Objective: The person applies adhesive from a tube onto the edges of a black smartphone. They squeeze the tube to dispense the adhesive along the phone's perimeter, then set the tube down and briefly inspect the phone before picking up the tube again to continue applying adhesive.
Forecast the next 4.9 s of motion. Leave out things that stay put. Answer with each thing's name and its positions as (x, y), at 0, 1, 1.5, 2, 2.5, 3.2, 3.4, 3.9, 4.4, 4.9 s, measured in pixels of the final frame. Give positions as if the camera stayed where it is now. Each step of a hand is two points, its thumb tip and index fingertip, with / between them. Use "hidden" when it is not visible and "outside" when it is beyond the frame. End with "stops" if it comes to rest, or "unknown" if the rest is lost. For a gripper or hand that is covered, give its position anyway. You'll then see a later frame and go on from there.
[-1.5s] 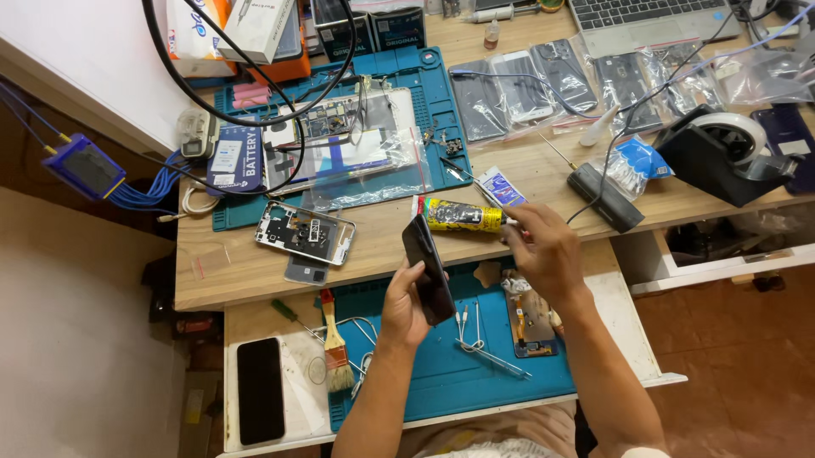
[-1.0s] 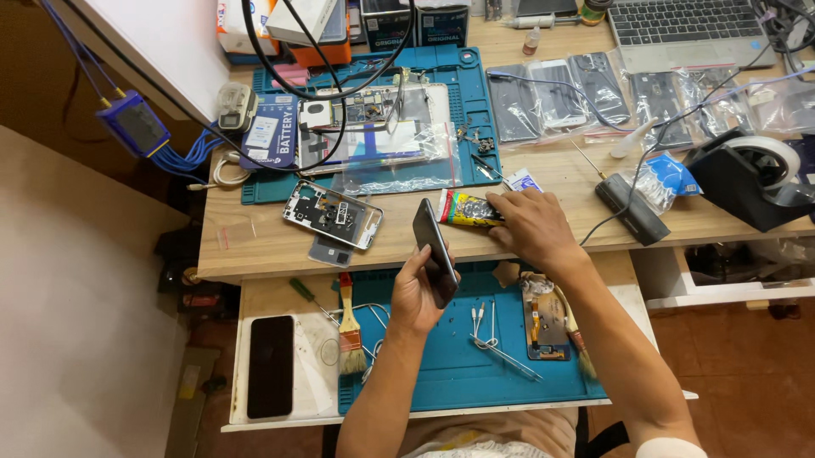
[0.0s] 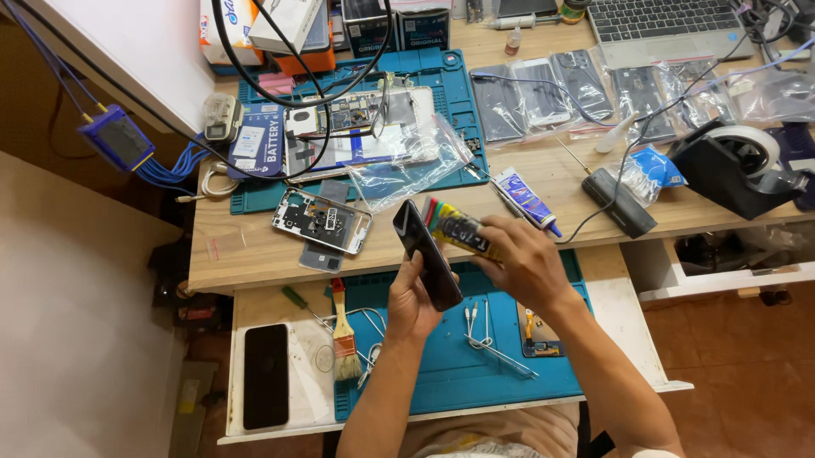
black smartphone: (427, 256) (408, 247) (405, 248) (400, 246) (456, 247) (462, 211) (473, 220) (484, 216) stops
yellow adhesive tube: (463, 232) (446, 239) (443, 239) (438, 237) (489, 249) (614, 209) (621, 202) (600, 196) (586, 200) (597, 198)
small metallic tube cap: hidden (495, 258) (495, 256) (560, 220) (562, 197) stops
left hand: (420, 255)/(420, 240) (399, 241)/(401, 235) (397, 245)/(397, 241) (390, 245)/(392, 242) (453, 240)/(456, 233) (469, 213)/(468, 200) (483, 226)/(479, 210) (487, 202)/(484, 208) (487, 204)/(480, 216) (485, 217)/(477, 213)
right hand: (474, 253)/(478, 229) (495, 257)/(494, 253) (486, 269)/(492, 245) (553, 217)/(560, 209) (486, 262)/(484, 214) (604, 217)/(606, 190) (606, 213)/(601, 185) (654, 187)/(583, 177) (637, 192)/(574, 184) (607, 200)/(578, 182)

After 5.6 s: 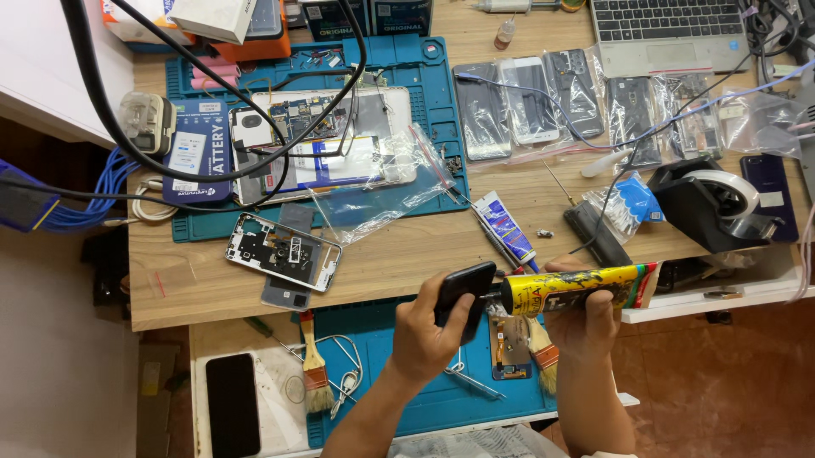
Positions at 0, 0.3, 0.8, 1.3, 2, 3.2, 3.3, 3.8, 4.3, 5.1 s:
black smartphone: (465, 298) (469, 318) (471, 303) (473, 301) (476, 302) stops
left hand: (469, 302)/(458, 280) (462, 296)/(465, 273) (473, 306)/(470, 291) (481, 311)/(476, 287) (481, 310)/(477, 288) (484, 314)/(479, 290) stops
right hand: (605, 295)/(558, 266) (602, 297)/(559, 269) (609, 311)/(552, 278) (596, 297)/(552, 273) stops

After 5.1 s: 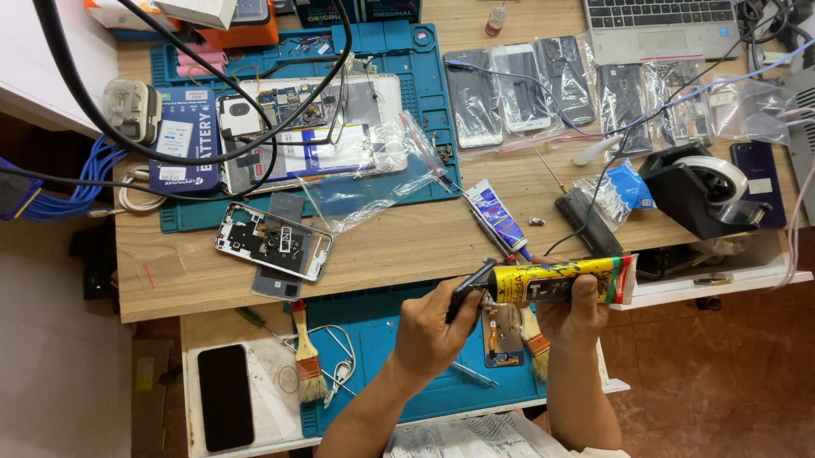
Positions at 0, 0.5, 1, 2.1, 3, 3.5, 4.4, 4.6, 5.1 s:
right hand: (585, 281)/(559, 258) (588, 278)/(571, 254) (590, 277)/(579, 251) (592, 276)/(576, 252) (595, 275)/(567, 253) (595, 275)/(567, 253) (598, 275)/(581, 251) stops

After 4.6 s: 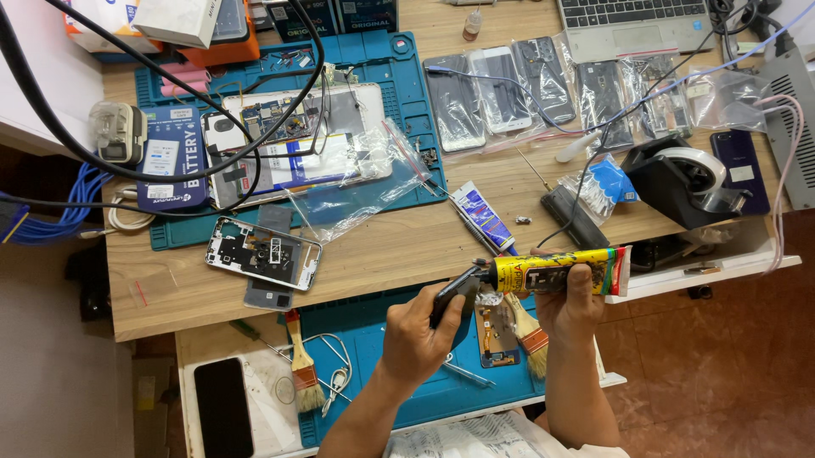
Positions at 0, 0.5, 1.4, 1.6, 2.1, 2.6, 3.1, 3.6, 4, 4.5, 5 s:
black smartphone: (455, 302) (454, 304) (455, 305) (455, 305) (454, 306) (454, 310) (452, 318) (454, 338) (457, 330) (408, 331) (393, 336)
yellow adhesive tube: (559, 272) (561, 273) (563, 271) (563, 271) (564, 271) (565, 270) (566, 271) (566, 270) (565, 262) (523, 223) (438, 234)
left hand: (460, 303)/(455, 285) (460, 307)/(455, 286) (460, 306)/(455, 287) (460, 306)/(455, 289) (461, 307)/(455, 290) (459, 306)/(451, 291) (451, 302)/(450, 294) (447, 285)/(448, 293) (447, 285)/(451, 296) (392, 303)/(398, 315) (387, 316)/(387, 317)
right hand: (580, 270)/(562, 248) (581, 271)/(561, 250) (584, 268)/(566, 249) (584, 267)/(565, 250) (585, 267)/(581, 244) (585, 266)/(578, 245) (592, 267)/(579, 246) (605, 271)/(574, 253) (577, 268)/(563, 254) (516, 231)/(520, 204) (444, 245)/(449, 211)

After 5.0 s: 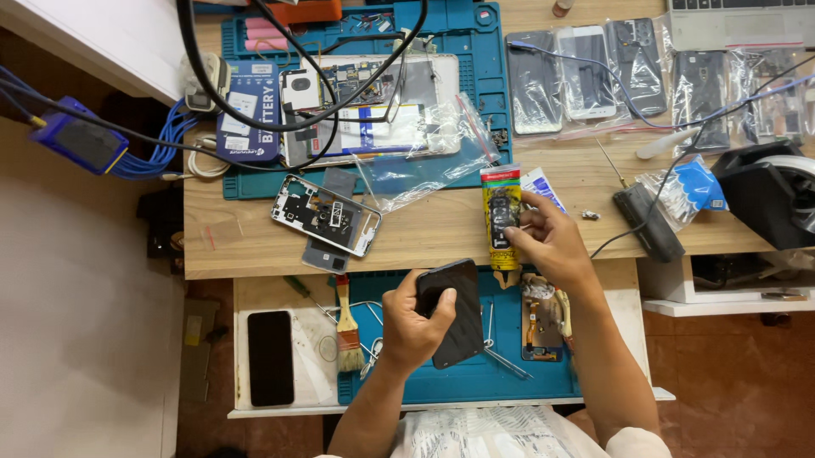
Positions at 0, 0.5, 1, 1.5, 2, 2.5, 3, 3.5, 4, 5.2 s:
black smartphone: (451, 313) (448, 312) (427, 304) (424, 315) (434, 315) (442, 312) (447, 311) (443, 305) (446, 307) (466, 313)
white cotton swab: (492, 321) (492, 321) (492, 321) (494, 322) (517, 323) (550, 313) (603, 284) (795, 128) (803, 234) (510, 299)
left hand: (447, 292)/(446, 294) (446, 292)/(444, 291) (418, 284)/(416, 286) (418, 295)/(418, 298) (426, 292)/(430, 294) (434, 289)/(437, 292) (446, 290)/(439, 295) (441, 284)/(433, 289) (444, 285)/(435, 292) (470, 323)/(460, 307)
right hand: (508, 230)/(518, 196) (515, 232)/(523, 204) (509, 333)/(506, 333) (490, 335)/(501, 319) (513, 331)/(512, 312) (551, 317)/(562, 284) (606, 284)/(614, 292) (783, 133)/(790, 123) (803, 246)/(805, 236) (515, 308)/(515, 303)

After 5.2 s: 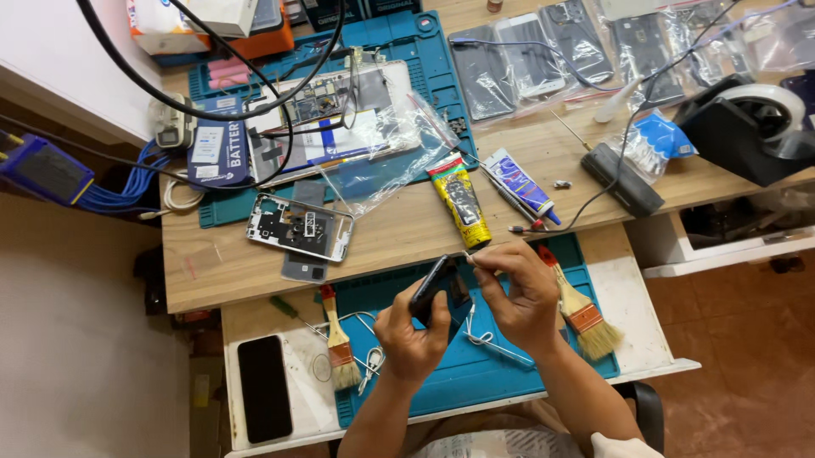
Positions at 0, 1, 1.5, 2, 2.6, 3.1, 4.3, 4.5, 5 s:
black smartphone: (436, 289) (436, 285) (437, 285) (435, 283) (435, 281) (436, 282) (443, 305) stops
white cotton swab: (470, 258) (455, 256) (455, 257) (453, 260) (447, 268) (443, 276) (485, 271) (496, 264) (502, 261)
left hand: (441, 298)/(429, 283) (447, 292)/(433, 276) (449, 292)/(435, 276) (447, 292)/(435, 274) (447, 291)/(435, 272) (446, 288)/(436, 269) (440, 286)/(441, 281) (439, 288)/(444, 290) (443, 290)/(446, 282)
right hand: (478, 267)/(476, 260) (462, 268)/(459, 255) (470, 263)/(461, 256) (468, 265)/(459, 260) (460, 272)/(453, 267) (457, 279)/(450, 276) (498, 282)/(486, 273) (509, 277)/(498, 261) (508, 277)/(501, 254)

